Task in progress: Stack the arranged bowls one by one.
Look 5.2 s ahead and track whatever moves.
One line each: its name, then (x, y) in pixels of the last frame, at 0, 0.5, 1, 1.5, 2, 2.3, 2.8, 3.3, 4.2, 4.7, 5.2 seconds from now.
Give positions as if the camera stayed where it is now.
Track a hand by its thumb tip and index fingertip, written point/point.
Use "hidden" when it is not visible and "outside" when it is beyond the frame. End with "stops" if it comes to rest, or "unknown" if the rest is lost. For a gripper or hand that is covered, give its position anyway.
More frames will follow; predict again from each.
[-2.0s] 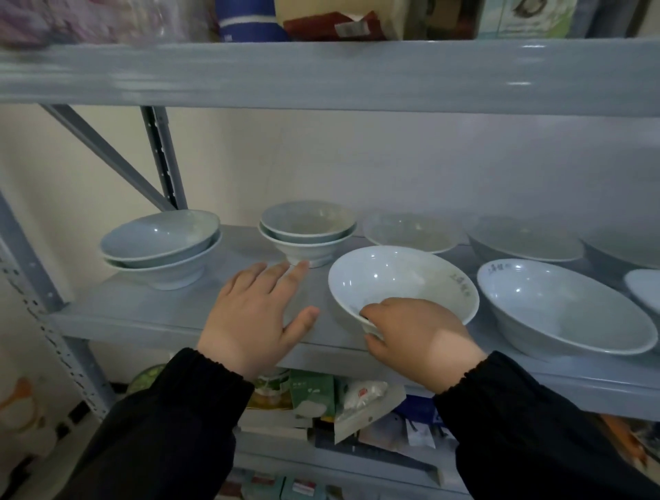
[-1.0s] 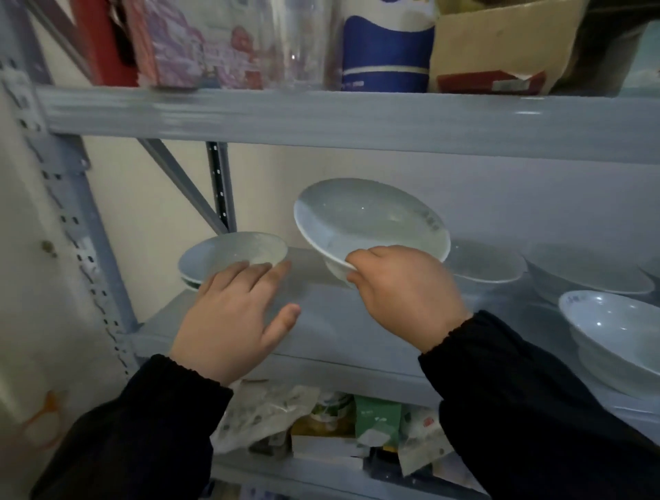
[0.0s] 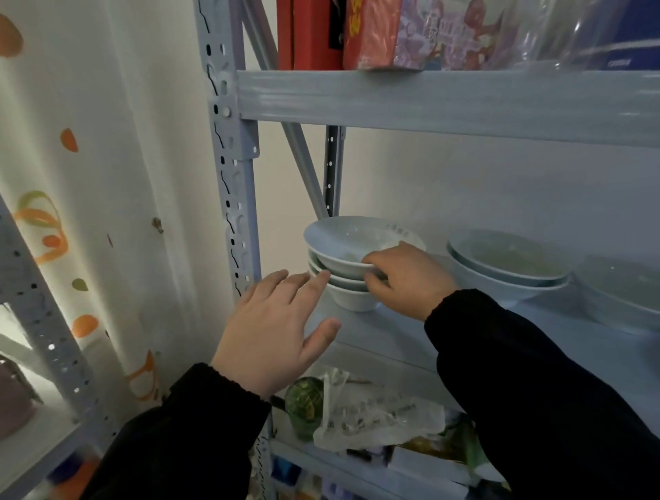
white ceramic bowl: outside outside outside outside outside outside outside (593, 221) (501, 244) stops
left hand: (334, 314)/(318, 278) (388, 318)/(374, 278) (575, 373)/(543, 319) outside outside outside outside (533, 355)/(506, 308) (507, 353)/(488, 312) (591, 368)/(560, 327) outside
right hand: (371, 271)/(379, 281) (400, 296)/(402, 238) (602, 363)/(614, 289) outside outside outside outside (606, 262)/(600, 253) (527, 282)/(511, 260) (629, 340)/(619, 297) outside

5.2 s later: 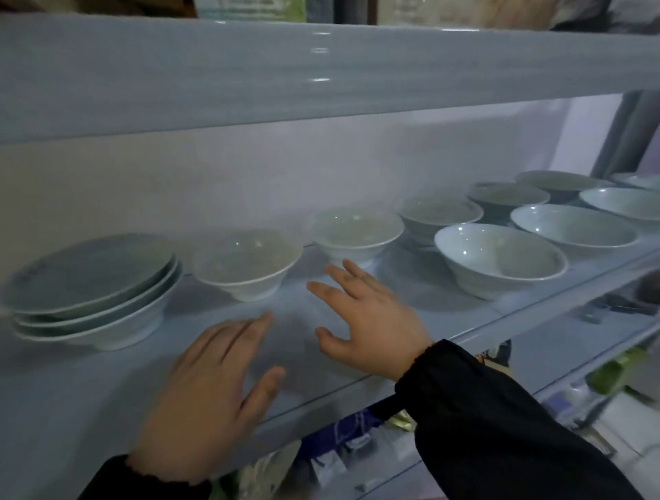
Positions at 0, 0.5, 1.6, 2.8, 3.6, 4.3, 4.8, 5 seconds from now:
white ceramic bowl: (247, 262) (247, 262) (250, 238) (360, 217) (380, 235) stops
white ceramic bowl: (500, 258) (500, 258) (500, 258) (500, 258) (500, 258) (498, 252) (478, 208) (434, 184)
left hand: (279, 365)/(266, 322) (327, 310)/(299, 272) (249, 269)/(260, 262) (369, 235)/(355, 248) (397, 265)/(380, 231) (396, 272)/(377, 240) (391, 270)/(370, 235) (374, 272)/(354, 237)
right hand: (322, 328)/(315, 283) (367, 312)/(351, 270) (332, 322)/(331, 272) (442, 307)/(433, 261) (458, 286)/(455, 243) (479, 272)/(475, 275) (479, 238)/(478, 236) (442, 211)/(440, 209)

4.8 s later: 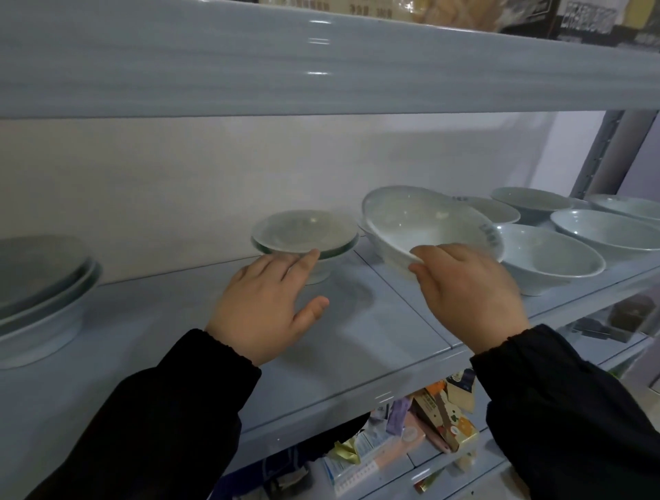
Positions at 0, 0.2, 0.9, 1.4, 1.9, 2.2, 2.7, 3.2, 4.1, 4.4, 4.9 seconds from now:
white ceramic bowl: (430, 228) (384, 199) (307, 226) stops
white ceramic bowl: (547, 257) (547, 257) (547, 257) (547, 257) (547, 257) (547, 257) (547, 257) (547, 257) (553, 214) (454, 195) (405, 215)
left hand: (322, 294)/(308, 253) (301, 296)/(288, 254) (265, 303)/(254, 266) (260, 305)/(246, 270) (236, 312)/(220, 282) (229, 313)/(214, 287) (335, 303)/(319, 268) (426, 268)/(404, 250) (425, 271)/(407, 256) (423, 269)/(406, 252) (417, 267)/(403, 250)
right hand: (423, 263)/(422, 260) (384, 231)/(383, 228) (325, 244)/(311, 235) (313, 258)/(304, 236) (274, 310)/(255, 278) (308, 304)/(289, 275) (419, 277)/(411, 249) (464, 282)/(452, 254) (534, 249)/(547, 254) (459, 229)/(460, 228) (424, 232)/(416, 224)

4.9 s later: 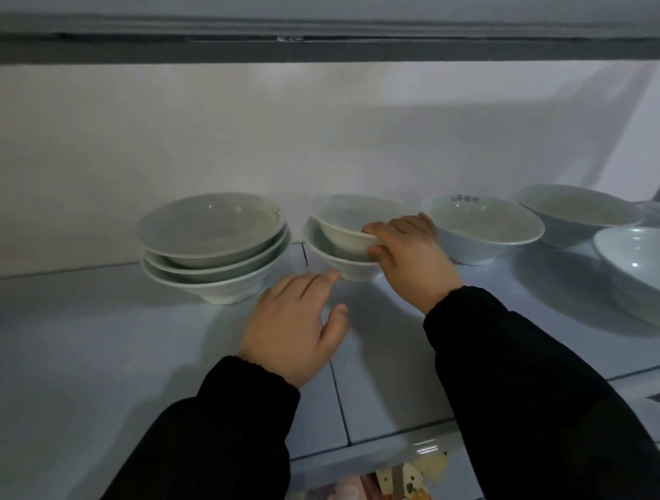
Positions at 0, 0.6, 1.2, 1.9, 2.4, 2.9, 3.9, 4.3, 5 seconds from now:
white ceramic bowl: (361, 222) (375, 239) stops
white ceramic bowl: (483, 226) (483, 226) (483, 226) (483, 226) (483, 226) (586, 194) (383, 214) (381, 210) (365, 212)
left hand: (337, 305)/(333, 274) (336, 306)/(330, 276) (346, 315)/(343, 285) (378, 319)/(362, 288) (486, 264)/(495, 225) (486, 218)/(493, 211) (355, 242)/(365, 232) (382, 246)/(373, 236) (494, 304)/(469, 271)
right hand: (378, 248)/(369, 235) (384, 278)/(381, 228) (461, 318)/(458, 262) (516, 305)/(496, 262) (540, 302)/(520, 265) (539, 300)/(520, 269) (539, 305)/(515, 274) (539, 306)/(513, 275) (531, 307)/(511, 274)

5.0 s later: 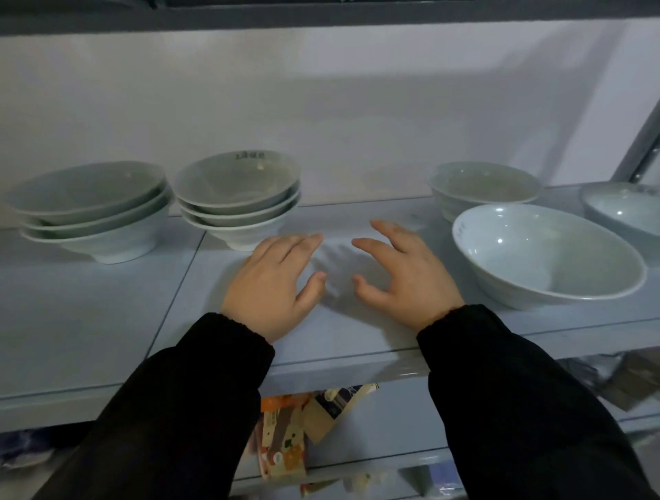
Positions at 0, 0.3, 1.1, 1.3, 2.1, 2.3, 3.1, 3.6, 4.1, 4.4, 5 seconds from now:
white ceramic bowl: (485, 186) (485, 186) (485, 186) (485, 186) (485, 186) (485, 186) (485, 186) (485, 186) (485, 186) (476, 180) (453, 123)
white ceramic bowl: (626, 213) (626, 213) (626, 213) (626, 213) outside (608, 191) (547, 237) (543, 257) stops
left hand: (317, 271)/(314, 240) (323, 277)/(323, 244) (374, 273)/(377, 233) (431, 260)/(430, 221) (425, 258)/(411, 234) (424, 258)/(409, 235) (425, 259)/(412, 239) (422, 216)/(409, 196) (433, 200)/(450, 168) (433, 198)/(443, 206) (411, 146)/(427, 141)
right hand: (356, 276)/(358, 246) (361, 277)/(365, 246) (568, 265)/(571, 227) outside outside (652, 232)/(645, 221) (584, 293)/(564, 267) (586, 232)/(554, 182) (513, 169)/(518, 117) (506, 178)/(514, 129) (533, 161)/(549, 100)

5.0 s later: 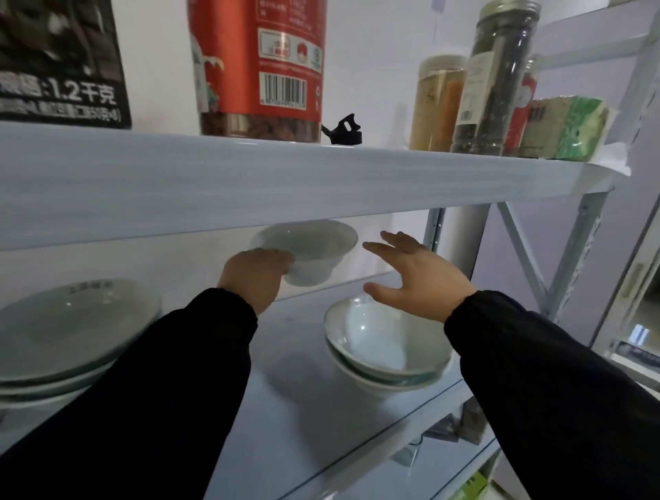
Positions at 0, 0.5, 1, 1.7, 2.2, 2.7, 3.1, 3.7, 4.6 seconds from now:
white ceramic bowl: (306, 246) (393, 301) (390, 319) (390, 322) (390, 322) (376, 320) (337, 304) (334, 305) (331, 305)
white ceramic bowl: (384, 386) (384, 386) (384, 386) (384, 386) (384, 386) (418, 383) (374, 361) (369, 360) (367, 360)
white ceramic bowl: (387, 337) (387, 337) (387, 337) (387, 337) (387, 337) (384, 368) (345, 346) (341, 346) (339, 347)
left hand: (275, 268)/(289, 261) (349, 326)/(356, 329) (323, 342)/(352, 347) (345, 339)/(354, 301) (416, 393)/(321, 311) (388, 381)/(332, 313) (351, 357)/(299, 307) (346, 361)/(290, 310) (330, 363)/(292, 311)
right hand: (366, 284)/(366, 238) (419, 272)/(413, 227) (428, 311)/(414, 270) (433, 321)/(410, 281) (461, 341)/(442, 282) (428, 360)/(413, 296) (389, 341)/(376, 279) stops

